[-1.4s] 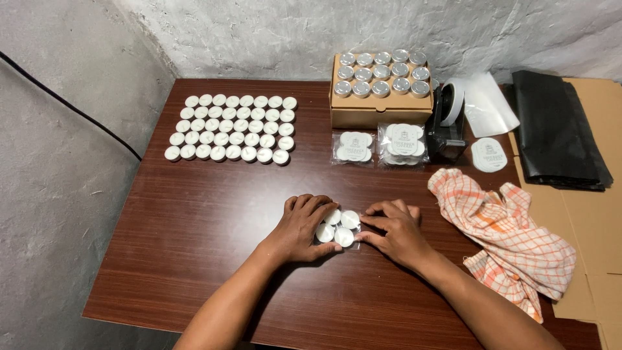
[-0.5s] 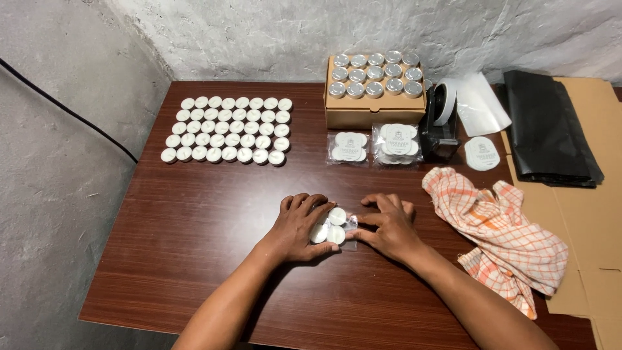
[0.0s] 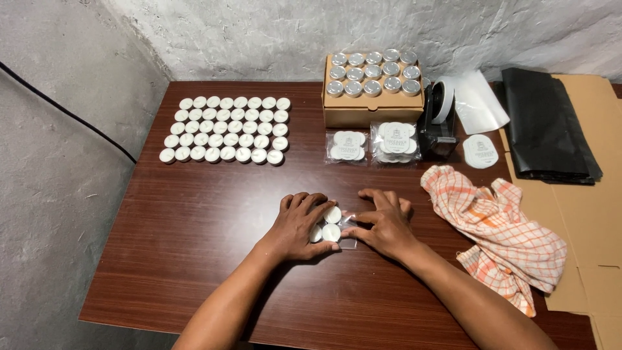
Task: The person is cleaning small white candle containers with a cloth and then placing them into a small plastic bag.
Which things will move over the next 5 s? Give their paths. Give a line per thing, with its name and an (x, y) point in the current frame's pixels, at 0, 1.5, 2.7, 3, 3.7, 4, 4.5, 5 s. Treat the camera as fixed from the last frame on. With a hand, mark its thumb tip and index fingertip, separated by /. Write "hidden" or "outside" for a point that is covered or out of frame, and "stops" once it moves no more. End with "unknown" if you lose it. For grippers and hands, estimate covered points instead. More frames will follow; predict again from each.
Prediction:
clear plastic bag of four tealight candles: (327, 225) (325, 225) (328, 224) (332, 226) (333, 235) (339, 245) (340, 247) (336, 242)
white printed label card: (480, 151) (480, 151) (480, 151) (480, 151) (480, 151) (480, 150) (479, 147) (436, 166)
left hand: (339, 249)/(334, 203) (332, 250)/(331, 203) (338, 249)/(335, 203) (340, 249)/(336, 205) (336, 244)/(328, 206) (336, 247)/(329, 207) (336, 261)/(330, 202) (316, 247)/(315, 195)
right hand: (344, 234)/(353, 222) (345, 234)/(347, 221) (352, 225)/(355, 217) (359, 222)/(366, 220) (492, 146)/(495, 144) (469, 149)/(497, 156) (475, 144)/(485, 143) (440, 163)/(444, 139)

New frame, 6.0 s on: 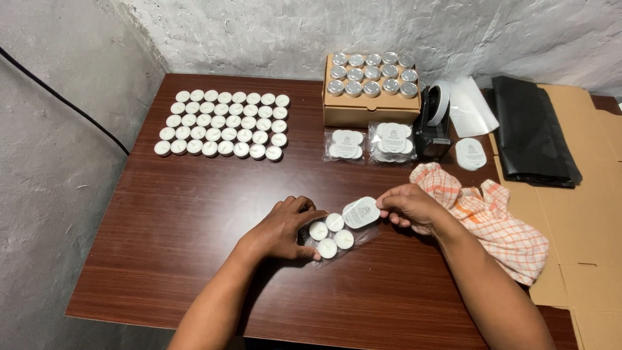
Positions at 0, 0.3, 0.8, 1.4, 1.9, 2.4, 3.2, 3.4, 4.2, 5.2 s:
clear plastic bag of four tealight candles: (332, 235) (332, 235) (335, 237) (336, 236) (336, 237) (336, 237) (338, 237) (341, 237) (347, 243) (350, 225)
white printed label card: (362, 212) (351, 224) (343, 229) (341, 231) (338, 232) (337, 233) (340, 234) (344, 234) (349, 244) (355, 226)
left hand: (319, 261)/(324, 214) (320, 261)/(326, 214) (323, 261)/(329, 214) (321, 260)/(327, 213) (322, 260)/(328, 214) (323, 259)/(328, 214) (330, 235)/(327, 202) (334, 239)/(331, 200) (323, 214)/(320, 217) (325, 203)/(326, 208)
right hand: (381, 206)/(377, 206) (370, 215)/(366, 217) (363, 221)/(360, 221) (376, 210)/(364, 226) (373, 219)/(358, 231) (372, 219)/(356, 229) (377, 240)/(374, 240) (380, 231)/(378, 233) (363, 219)/(363, 221) (372, 200)/(369, 195)

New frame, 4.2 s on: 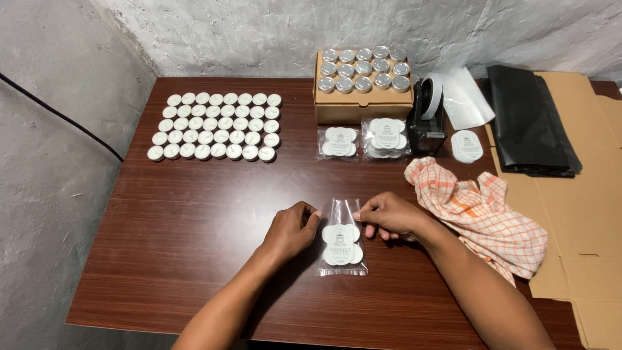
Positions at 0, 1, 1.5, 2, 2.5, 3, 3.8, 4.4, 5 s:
clear plastic bag of four tealight candles: (342, 242) (344, 224) (340, 195) (341, 194) (342, 187) (344, 208) (348, 215) stops
white printed label card: (340, 244) (343, 224) hidden hidden hidden hidden hidden hidden hidden
left hand: (317, 213)/(315, 216) (318, 202)/(320, 207) (316, 188)/(317, 193) (317, 182)/(319, 180) (317, 181)/(311, 166) (323, 219)/(319, 198) (329, 225)/(327, 209) (330, 221)/(329, 203) (332, 221)/(328, 201)
right hand: (358, 217)/(359, 218) (366, 198)/(363, 193) (367, 189)/(365, 181) (369, 182)/(367, 175) (368, 179)/(366, 176) (369, 216)/(366, 213) (368, 221)/(365, 223) (368, 221)/(368, 207) (369, 219)/(366, 203)

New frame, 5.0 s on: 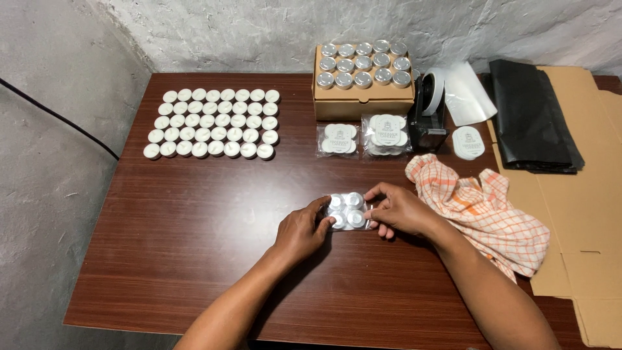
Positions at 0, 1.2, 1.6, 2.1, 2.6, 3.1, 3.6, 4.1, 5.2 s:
left hand: (332, 219)/(328, 199) (336, 219)/(337, 217) stops
right hand: (369, 217)/(367, 201) (372, 208)/(363, 195) (449, 140)/(447, 133) (436, 125)/(436, 130) (436, 127)/(436, 133) (436, 132)/(438, 135) (434, 138)/(435, 140) (438, 146)/(438, 140) (359, 203)/(357, 197)

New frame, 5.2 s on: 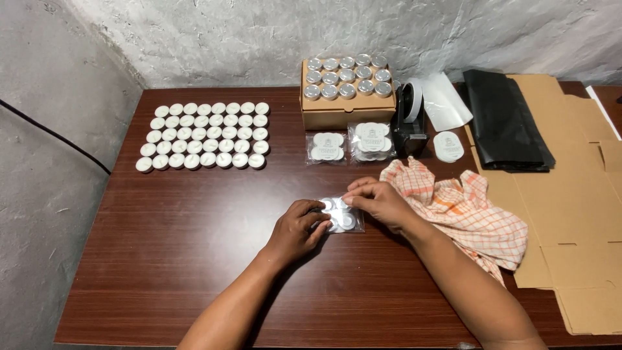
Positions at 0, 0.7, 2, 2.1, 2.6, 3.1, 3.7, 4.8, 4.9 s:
clear plastic bag of four tealight candles: (338, 215) (334, 215) (339, 213) (339, 213) (340, 218) (338, 213) (334, 212) (325, 157) (325, 150)
white printed label card: hidden hidden hidden hidden hidden (337, 213) (333, 211) (324, 156) (324, 149)
orange and white checkered cloth: (463, 214) (463, 214) (463, 214) (463, 214) (463, 214) (463, 214) (469, 212) (478, 217) (479, 216)
left hand: (328, 222)/(328, 218) (327, 222)/(327, 218) (332, 228)/(331, 216) (332, 226)/(331, 213) (320, 224)/(322, 214) (324, 218)/(323, 205) (320, 214)/(318, 203) (313, 159)/(306, 150) (310, 151)/(305, 143)
right hand: (348, 205)/(346, 199) (340, 211)/(337, 202) (344, 237)/(340, 208) (345, 235)/(341, 209) (349, 232)/(346, 209) (350, 218)/(347, 210) (396, 187)/(403, 180) stops

